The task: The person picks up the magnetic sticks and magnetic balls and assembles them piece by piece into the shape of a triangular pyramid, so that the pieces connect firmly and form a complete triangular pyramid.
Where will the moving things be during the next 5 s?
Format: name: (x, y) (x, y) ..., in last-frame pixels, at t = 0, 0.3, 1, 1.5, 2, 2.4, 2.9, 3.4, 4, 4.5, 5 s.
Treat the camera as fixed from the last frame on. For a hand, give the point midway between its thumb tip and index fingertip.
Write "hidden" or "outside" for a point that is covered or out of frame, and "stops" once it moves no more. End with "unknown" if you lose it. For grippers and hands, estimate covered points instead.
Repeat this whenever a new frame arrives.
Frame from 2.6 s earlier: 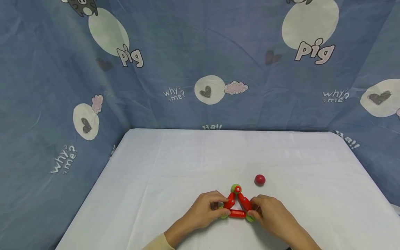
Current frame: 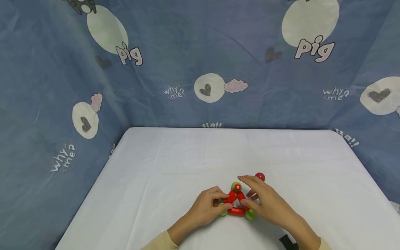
right hand: (233, 189) (230, 186) (231, 188) (233, 190) (232, 194) (234, 194) (254, 176) (255, 177) (254, 179) stops

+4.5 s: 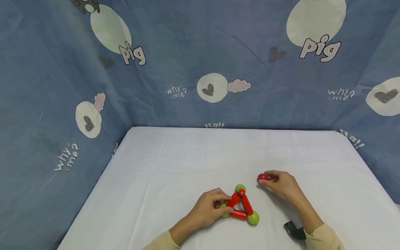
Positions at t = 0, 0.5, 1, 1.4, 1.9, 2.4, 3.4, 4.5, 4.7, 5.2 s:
red magnetic ball: (262, 179) (261, 179) (256, 178) (246, 190) (245, 190) (243, 191) (241, 193) stops
right hand: (255, 178) (255, 178) (248, 179) (238, 189) unknown

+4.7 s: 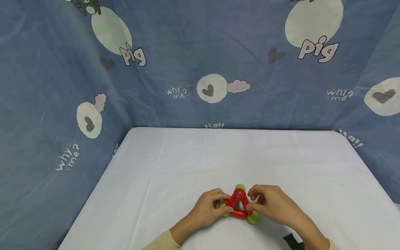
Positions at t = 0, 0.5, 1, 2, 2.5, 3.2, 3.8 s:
left hand: (228, 204) (227, 203) (229, 196) (230, 198) (230, 199) (230, 199) (228, 196)
right hand: (240, 203) (238, 211) stops

